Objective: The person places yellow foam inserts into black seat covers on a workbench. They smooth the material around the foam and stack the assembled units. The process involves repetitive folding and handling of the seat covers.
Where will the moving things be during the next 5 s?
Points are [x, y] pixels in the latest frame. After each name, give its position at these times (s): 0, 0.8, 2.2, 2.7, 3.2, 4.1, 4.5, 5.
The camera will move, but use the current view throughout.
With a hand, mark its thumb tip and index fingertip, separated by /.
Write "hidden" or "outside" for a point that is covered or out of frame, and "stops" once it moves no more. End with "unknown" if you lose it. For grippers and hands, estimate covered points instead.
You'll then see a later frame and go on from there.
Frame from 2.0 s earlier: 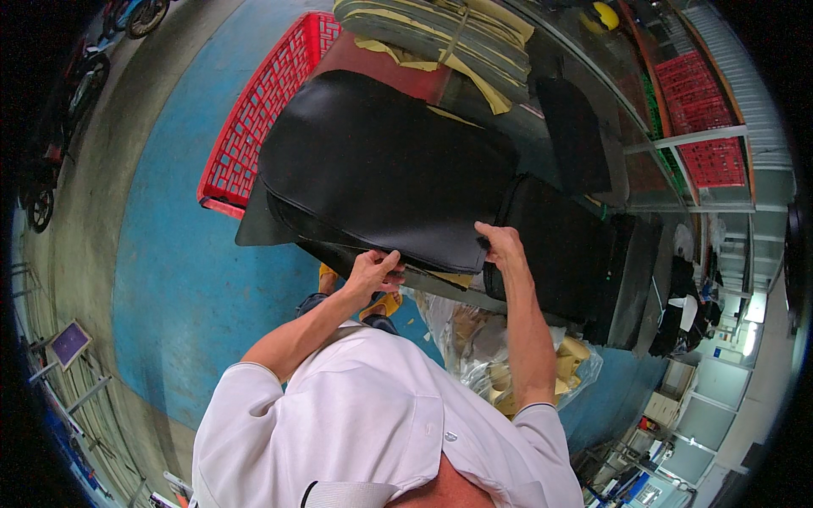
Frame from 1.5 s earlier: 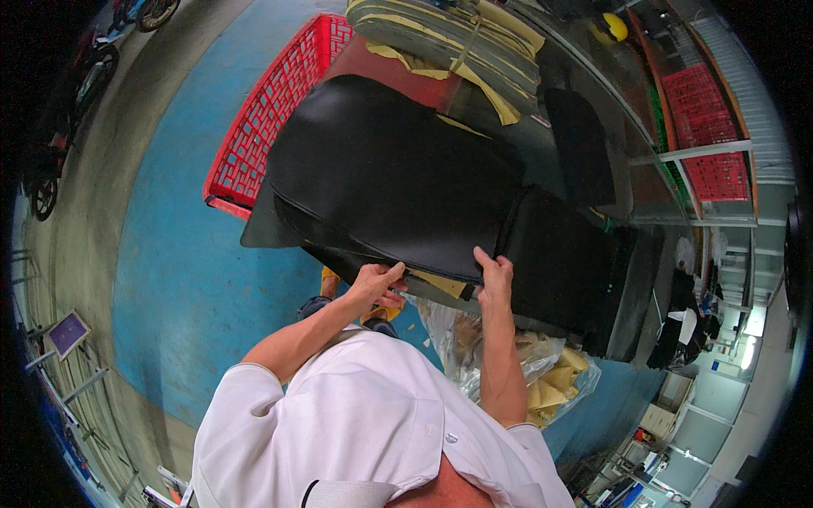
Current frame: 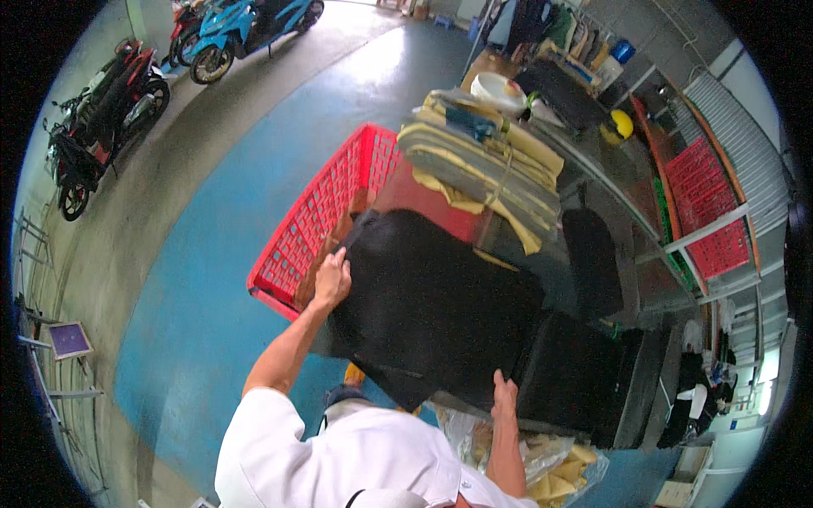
bunch of black seat cover panels: [432, 305] [435, 307] [558, 373] [558, 369] [557, 372] [558, 369] [568, 374] [568, 374]
left hand: [348, 264]/[343, 249] [367, 254]/[369, 251] [506, 360]/[495, 353] [515, 361]/[513, 358] [519, 363]/[509, 359] [515, 371]/[506, 360] [456, 354]/[450, 346] [408, 357]/[402, 327]
right hand: [497, 377]/[498, 381] [500, 375]/[501, 372] [592, 412]/[594, 415] [597, 403]/[602, 404] [594, 408]/[600, 408] [576, 321]/[582, 315] [511, 365]/[509, 361] [478, 364]/[489, 359]

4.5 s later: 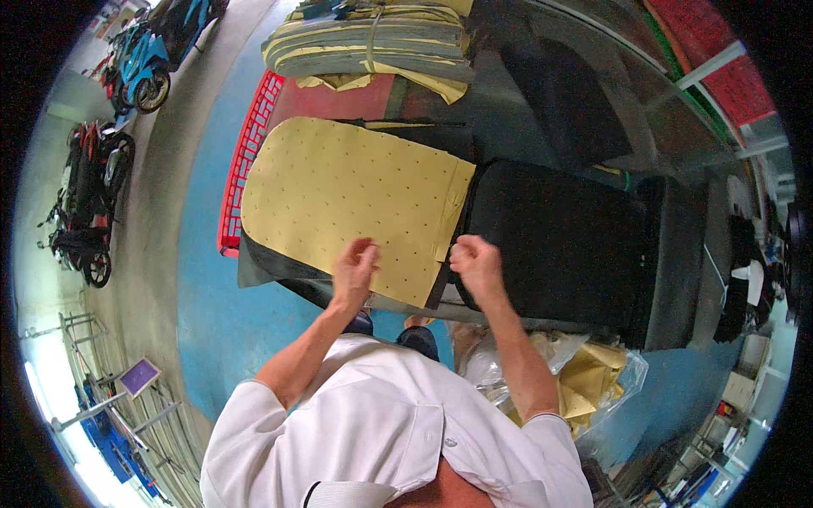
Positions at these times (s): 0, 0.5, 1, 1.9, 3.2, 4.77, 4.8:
yellow dotted sheet: [356, 206] [341, 201] [328, 194] [526, 395] hidden hidden hidden
bunch of black seat cover panels: hidden hidden [333, 166] [333, 166] [333, 166] [389, 204] [387, 205]
left hand: [374, 248]/[373, 241] [329, 266]/[316, 237] [329, 250]/[344, 231] [488, 390]/[486, 370] [323, 248]/[325, 244] [264, 212]/[251, 216] [265, 212]/[252, 216]
right hand: [454, 247]/[456, 242] [417, 253]/[436, 245] [432, 257]/[438, 221] [494, 410]/[532, 398] [549, 358]/[549, 349] [447, 288]/[479, 284] [443, 287]/[474, 283]

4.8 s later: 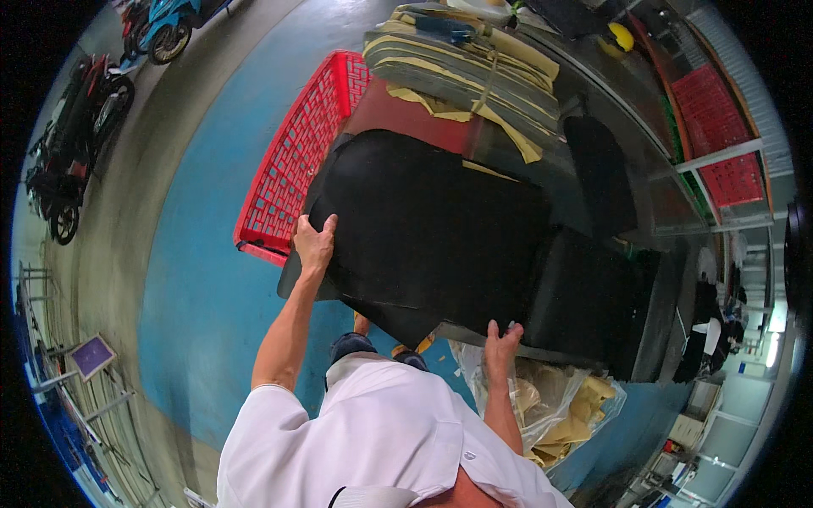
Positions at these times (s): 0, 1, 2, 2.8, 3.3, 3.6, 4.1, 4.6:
bunch of black seat cover panels: [427, 234] [419, 242] [576, 297] [569, 296] [584, 295] stops
left hand: [332, 215]/[309, 214] [320, 243]/[324, 237] [524, 305]/[523, 298] [524, 310]/[519, 308] [466, 292]/[464, 282] [403, 252]/[391, 222] [410, 260]/[396, 227] [413, 261]/[398, 228]
right hand: [493, 323]/[515, 322] [498, 325]/[500, 324] [619, 356]/[617, 357] [602, 346]/[596, 352] [610, 341]/[622, 342] [534, 255]/[536, 243] [443, 186]/[452, 164] [443, 186]/[448, 165]

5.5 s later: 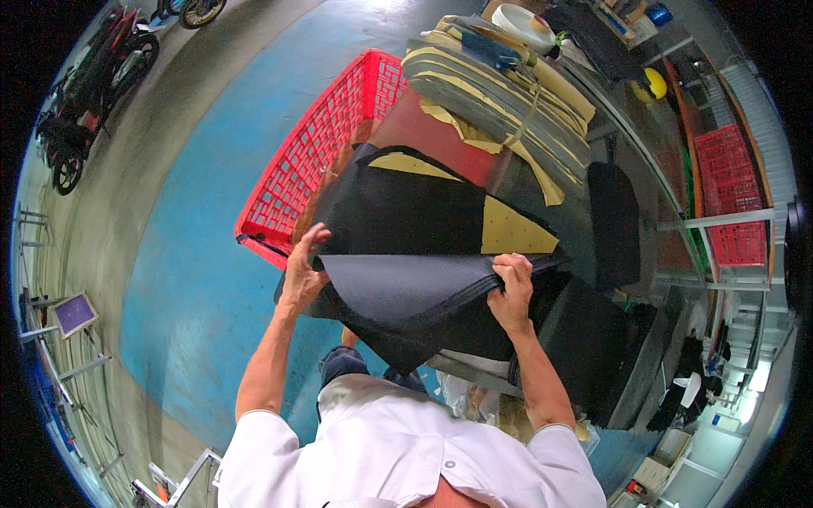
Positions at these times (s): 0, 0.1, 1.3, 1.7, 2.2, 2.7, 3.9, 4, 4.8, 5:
bunch of black seat cover panels: [413, 292] [411, 295] [431, 263] [438, 268] [444, 267] [449, 262] [455, 273] [458, 271] [498, 272] [556, 308]
left hand: [339, 264]/[322, 226] [341, 275]/[342, 247] [319, 237]/[336, 242] [343, 255]/[347, 248] [352, 259]/[353, 251] [361, 259]/[362, 248] [354, 273]/[352, 264] [351, 275]/[348, 267] [330, 222]/[326, 185] [383, 256]/[377, 198]
right hand: [497, 279]/[498, 269] [496, 279]/[499, 271] [426, 343]/[433, 333] [362, 316]/[376, 292] [380, 310]/[383, 293] [383, 278]/[386, 275] [404, 332]/[409, 325] [433, 346]/[432, 347] [508, 327]/[504, 317] [575, 340]/[565, 327]

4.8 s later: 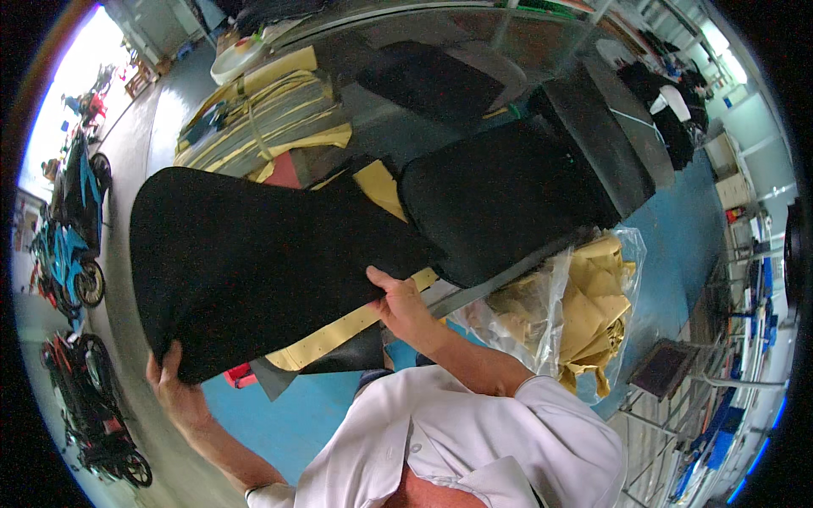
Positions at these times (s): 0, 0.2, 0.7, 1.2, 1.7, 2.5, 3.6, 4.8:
bunch of black seat cover panels: [269, 267] [302, 244] [495, 167] [492, 194] [491, 201] stops
yellow dotted sheet: [337, 333] [337, 333] [337, 333] [337, 333] [337, 333] [305, 287] [527, 112] [567, 311]
left hand: [171, 348]/[162, 334] [174, 345]/[157, 325] [438, 251]/[435, 245] [446, 264]/[442, 265] [283, 342]/[266, 349] [279, 347]/[269, 352] [336, 312]/[332, 308] [546, 326]/[536, 330]
right hand: [372, 267]/[369, 262] [403, 222]/[405, 216] [570, 193]/[567, 189] [557, 214]/[557, 218] [515, 227]/[517, 220] [372, 339]/[357, 316] [584, 158]/[577, 142] [532, 313]/[536, 310]

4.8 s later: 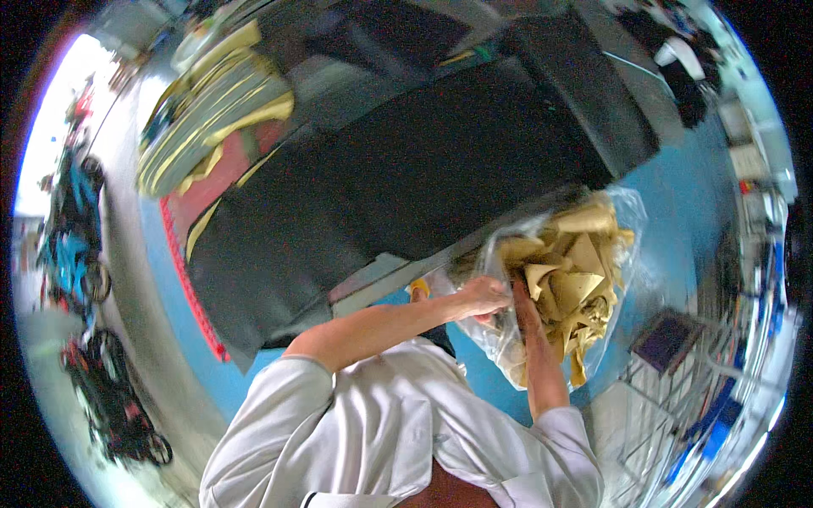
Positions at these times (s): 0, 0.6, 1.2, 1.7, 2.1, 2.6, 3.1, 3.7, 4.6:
bunch of black seat cover panels: [282, 241] [282, 241] [291, 242] [285, 243] [252, 248] [225, 216] [237, 151] [461, 163] [455, 164]
left hand: [512, 302]/[502, 305] [256, 308]/[254, 304] [243, 325]/[249, 327] [237, 320]/[232, 317] [195, 314]/[191, 302] [115, 285]/[112, 270] [110, 272]/[111, 262] [402, 236]/[398, 225] [387, 230]/[385, 230]
right hand: [502, 283]/[508, 279] [565, 239]/[566, 227] [325, 297]/[308, 266] [310, 300]/[305, 269] [357, 258]/[352, 281] [341, 233]/[336, 232] [397, 70]/[397, 67] [563, 157]/[565, 161] [554, 165]/[557, 171]

